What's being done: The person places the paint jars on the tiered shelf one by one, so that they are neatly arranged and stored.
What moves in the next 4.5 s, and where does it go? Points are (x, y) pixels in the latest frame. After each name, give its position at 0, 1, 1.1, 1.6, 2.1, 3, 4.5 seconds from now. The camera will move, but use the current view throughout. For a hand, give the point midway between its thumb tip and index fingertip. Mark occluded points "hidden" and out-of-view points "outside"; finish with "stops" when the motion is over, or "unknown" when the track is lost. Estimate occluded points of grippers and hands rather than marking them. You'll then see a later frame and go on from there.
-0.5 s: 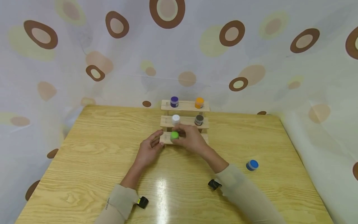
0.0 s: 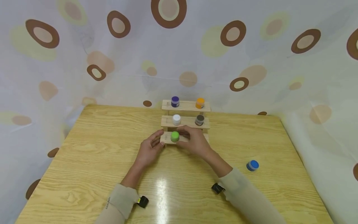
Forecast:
blue paint jar: (253, 166) (253, 166) (253, 166) (253, 166) (253, 166) (253, 165) (252, 145)
right hand: (180, 136) (208, 138) (212, 139) (235, 145) (251, 152) (251, 160) (249, 141)

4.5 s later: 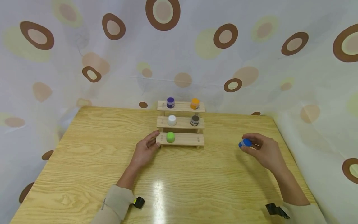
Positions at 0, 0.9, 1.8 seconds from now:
blue paint jar: (245, 144) (216, 135) (196, 135)
right hand: (243, 140) (215, 133) (197, 133)

